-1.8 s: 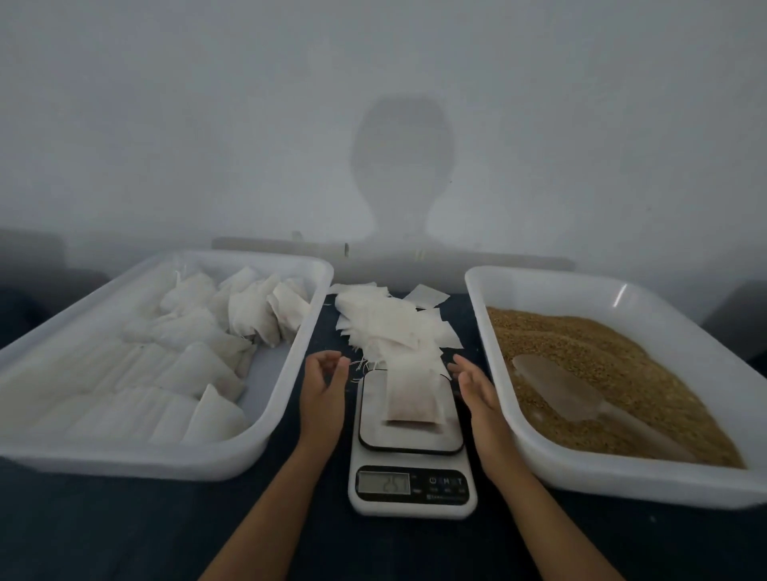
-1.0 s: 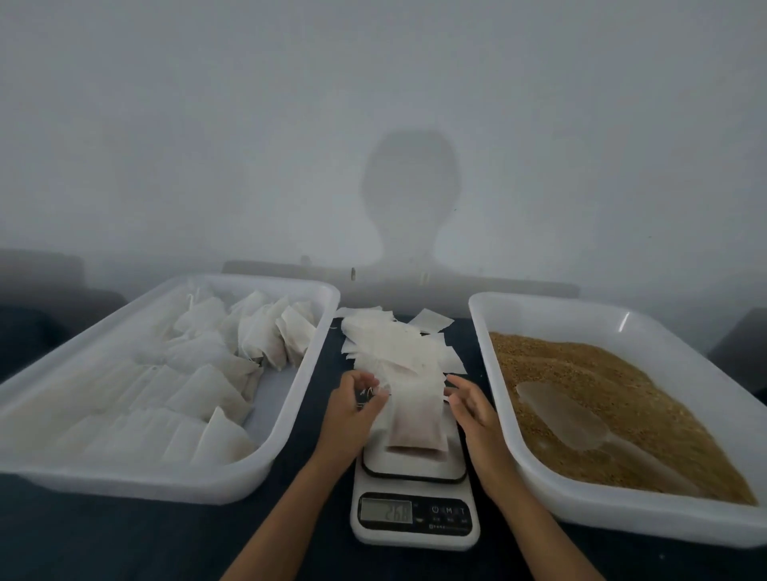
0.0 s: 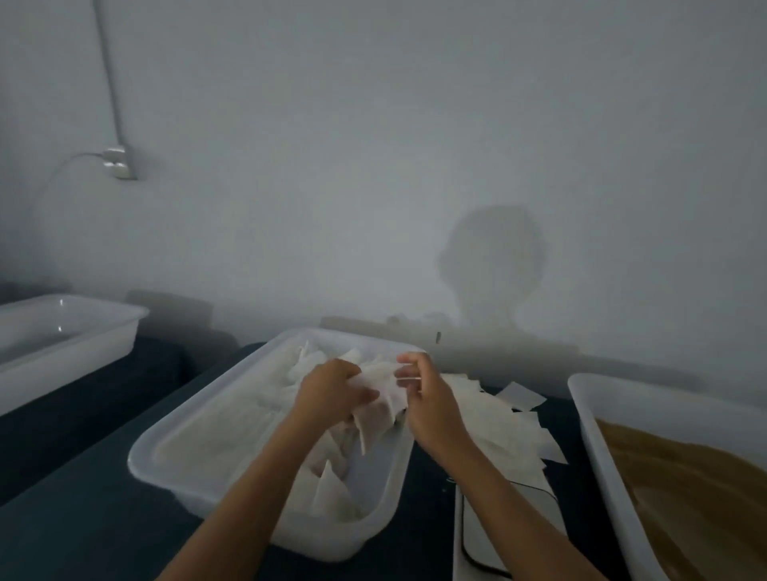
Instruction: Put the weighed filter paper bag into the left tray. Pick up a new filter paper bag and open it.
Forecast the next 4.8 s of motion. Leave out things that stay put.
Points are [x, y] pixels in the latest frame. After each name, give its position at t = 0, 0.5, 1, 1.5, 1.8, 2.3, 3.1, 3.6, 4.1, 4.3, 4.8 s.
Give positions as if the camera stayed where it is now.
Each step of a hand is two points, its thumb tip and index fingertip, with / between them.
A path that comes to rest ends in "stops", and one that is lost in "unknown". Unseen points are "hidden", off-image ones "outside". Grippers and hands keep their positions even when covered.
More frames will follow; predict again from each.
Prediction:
white filter paper bag: [376, 405] [332, 445] [321, 453] stops
white filter paper bag: hidden hidden hidden hidden hidden [520, 395] [757, 499] outside [763, 544] [753, 551] [690, 567]
clear plastic scoop: [701, 541] [701, 541] [701, 541] [701, 541] [701, 541] [701, 541] [701, 541] [701, 541] [701, 541] [741, 574] outside
left hand: [375, 391]/[361, 395] [323, 445]/[315, 442] [331, 408]/[325, 392] [397, 395]/[399, 393] [389, 405]/[392, 400] [396, 383]/[404, 381] [754, 486]/[747, 492] [752, 536]/[761, 518] outside/[766, 504] [763, 503]/[764, 498] [702, 471]/[699, 458]
right hand: [410, 380]/[395, 359] [341, 465]/[342, 458] [381, 398]/[368, 400] [478, 441]/[491, 426] [500, 426]/[490, 425] [517, 395]/[513, 410] [757, 488]/[751, 503] outside outside [749, 579]/outside outside

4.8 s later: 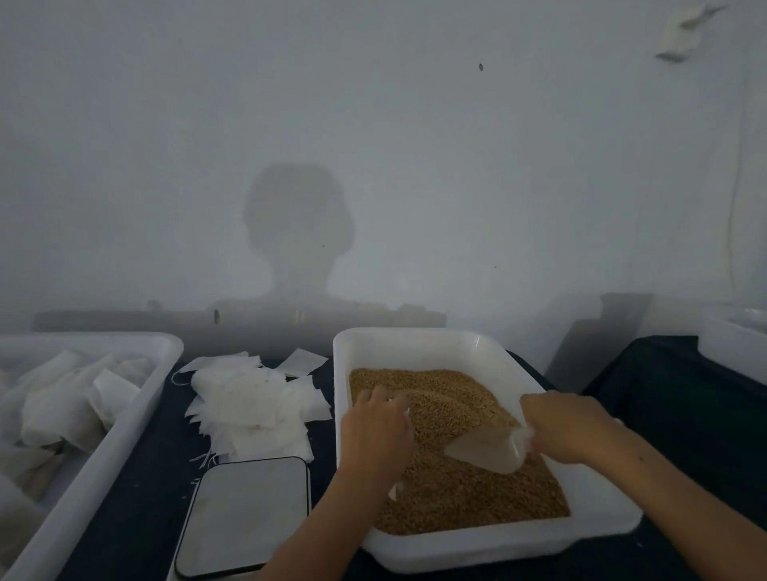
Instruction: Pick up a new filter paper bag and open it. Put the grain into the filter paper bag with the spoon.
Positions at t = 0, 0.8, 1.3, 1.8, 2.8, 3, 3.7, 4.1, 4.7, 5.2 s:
white filter paper bag: [395, 482] [404, 433] [412, 424] [412, 428] [408, 437] [407, 438] [393, 415] [397, 418] [390, 453] [391, 452]
clear plastic scoop: [500, 449] [471, 432] [498, 407] [485, 407] [481, 411] [481, 411] [482, 402] [489, 380] [472, 405] [454, 387]
left hand: [405, 397]/[408, 385] [395, 411]/[405, 409] [413, 422]/[413, 415] [423, 423]/[412, 414] [425, 428]/[414, 415] [423, 425]/[413, 414] [386, 381]/[382, 389] [389, 379]/[384, 390] [418, 436]/[408, 426] [418, 430]/[407, 421]
right hand: [523, 428]/[528, 429] [492, 439]/[487, 421] [540, 413]/[549, 415] [525, 408]/[533, 403] [513, 401]/[516, 392] [511, 402]/[517, 394] [519, 409]/[525, 415] [531, 391]/[534, 394] [508, 399]/[512, 390] [490, 352]/[472, 354]

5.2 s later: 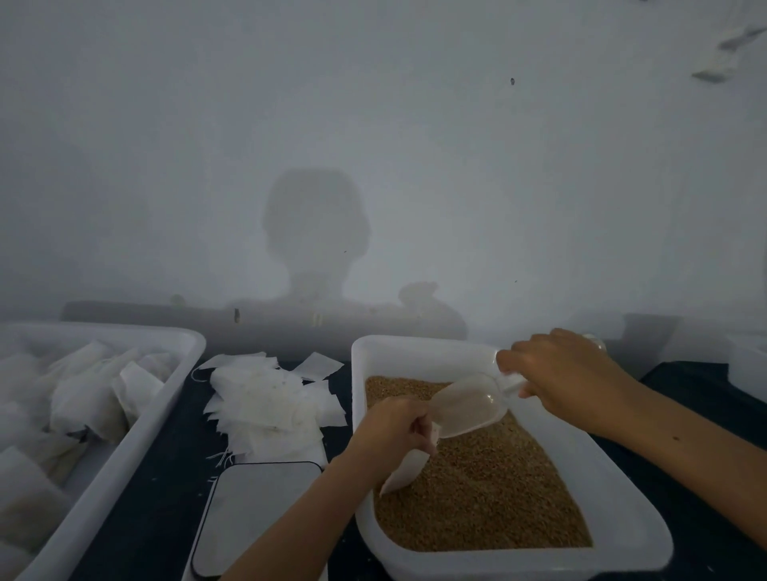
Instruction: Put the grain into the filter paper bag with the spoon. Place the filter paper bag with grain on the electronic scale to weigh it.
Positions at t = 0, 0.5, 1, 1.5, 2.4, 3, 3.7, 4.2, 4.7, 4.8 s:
white filter paper bag: [409, 465] [416, 414] [342, 374] [270, 405] [272, 476] [271, 481] [271, 481] [269, 480] [167, 429] [113, 421]
clear plastic scoop: [477, 403] [477, 431] [436, 458] stops
left hand: [438, 444]/[426, 434] [404, 385]/[402, 392] [327, 335]/[319, 342] [248, 365]/[235, 368] [261, 466]/[236, 479] [177, 458]/[182, 451] [211, 454]/[210, 450] [267, 479]/[240, 430] [163, 414]/[147, 407] [105, 401]/[78, 406]
right hand: [516, 370]/[497, 370] [501, 434]/[510, 446] [423, 403]/[425, 422] [278, 393]/[288, 407] [286, 469]/[300, 481] [329, 455]/[327, 440] [312, 458]/[291, 447] [306, 453]/[271, 456] [188, 410]/[148, 394] [142, 394]/[91, 376]

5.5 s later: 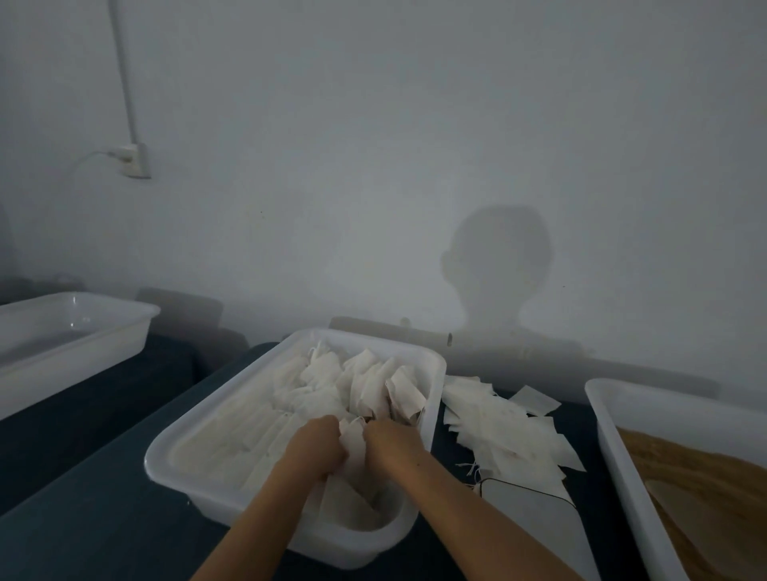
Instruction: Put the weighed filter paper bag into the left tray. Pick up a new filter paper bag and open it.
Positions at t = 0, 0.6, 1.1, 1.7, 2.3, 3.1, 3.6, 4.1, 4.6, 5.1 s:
white filter paper bag: hidden hidden hidden [528, 402] [766, 512] outside outside outside outside [719, 536]
clear plastic scoop: [713, 537] [713, 537] [713, 537] [713, 537] [713, 537] [735, 553] [750, 563] outside [742, 521] outside
left hand: [341, 448]/[333, 434] [368, 405]/[350, 394] [405, 405]/[400, 407] [477, 390]/[470, 388] outside/[762, 490] outside [753, 490]/[741, 494] outside outside [718, 510]/[729, 496]
right hand: [370, 452]/[372, 443] [415, 399]/[406, 403] [485, 443]/[495, 436] [550, 376]/[551, 401] outside/[759, 495] outside outside outside [757, 522]/outside outside

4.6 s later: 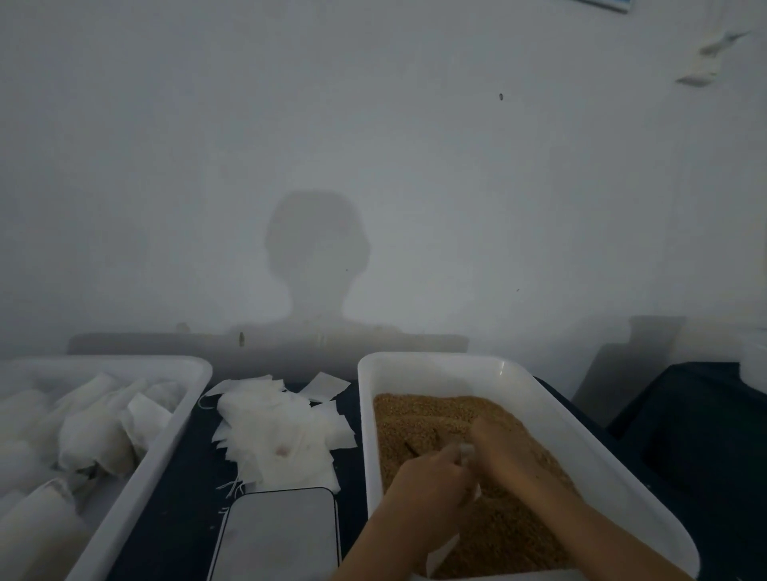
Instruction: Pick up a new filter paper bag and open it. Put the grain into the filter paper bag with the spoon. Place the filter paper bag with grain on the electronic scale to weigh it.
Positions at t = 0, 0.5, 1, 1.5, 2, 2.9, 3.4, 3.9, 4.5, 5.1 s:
white filter paper bag: [443, 546] [436, 473] [436, 476] [433, 486] [436, 485] [430, 457] [430, 435] [367, 421] [279, 503] [287, 516]
clear plastic scoop: [459, 450] [506, 418] [519, 448] [515, 448] [514, 441] [506, 449] [477, 474] stops
left hand: [474, 475]/[465, 468] [435, 452]/[444, 436] [448, 452]/[445, 442] [452, 459]/[446, 449] [452, 458]/[447, 449] [420, 419]/[424, 422] [413, 401]/[412, 410] [354, 384]/[351, 382] [282, 484]/[255, 499] [212, 480]/[214, 477]
right hand: [465, 448]/[471, 450] [539, 431]/[555, 429] [572, 459]/[581, 447] [556, 438]/[564, 424] [555, 433]/[559, 415] [536, 471]/[542, 468] [488, 469]/[500, 475] [373, 414]/[369, 410] [284, 478]/[295, 491] [331, 491]/[321, 471]

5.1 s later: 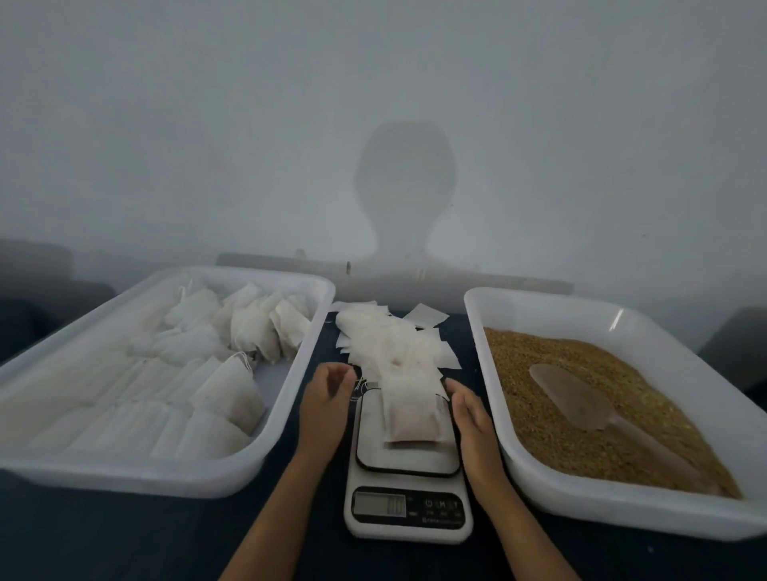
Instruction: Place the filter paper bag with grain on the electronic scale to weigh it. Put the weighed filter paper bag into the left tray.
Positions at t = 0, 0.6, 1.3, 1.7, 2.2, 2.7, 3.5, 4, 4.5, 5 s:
white filter paper bag: [411, 410] [411, 410] [414, 406] [415, 410] [495, 326] [617, 376] [633, 381] [635, 385] [588, 394] [581, 362]
left hand: [351, 372]/[352, 370] [328, 386]/[332, 378] [408, 370]/[408, 368] [414, 371]/[409, 378] [499, 284]/[491, 294] [593, 342]/[590, 357] [586, 371]/[582, 383] [585, 373]/[582, 386] [609, 361]/[612, 367] [563, 343]/[560, 343]
right hand: [452, 396]/[440, 379] [463, 399]/[448, 385] [442, 400]/[428, 385] [437, 405]/[421, 387] [482, 365]/[524, 337] [617, 391]/[622, 364] [639, 385]/[648, 362] [640, 388]/[646, 365] [600, 416]/[606, 397] [582, 351]/[587, 352]

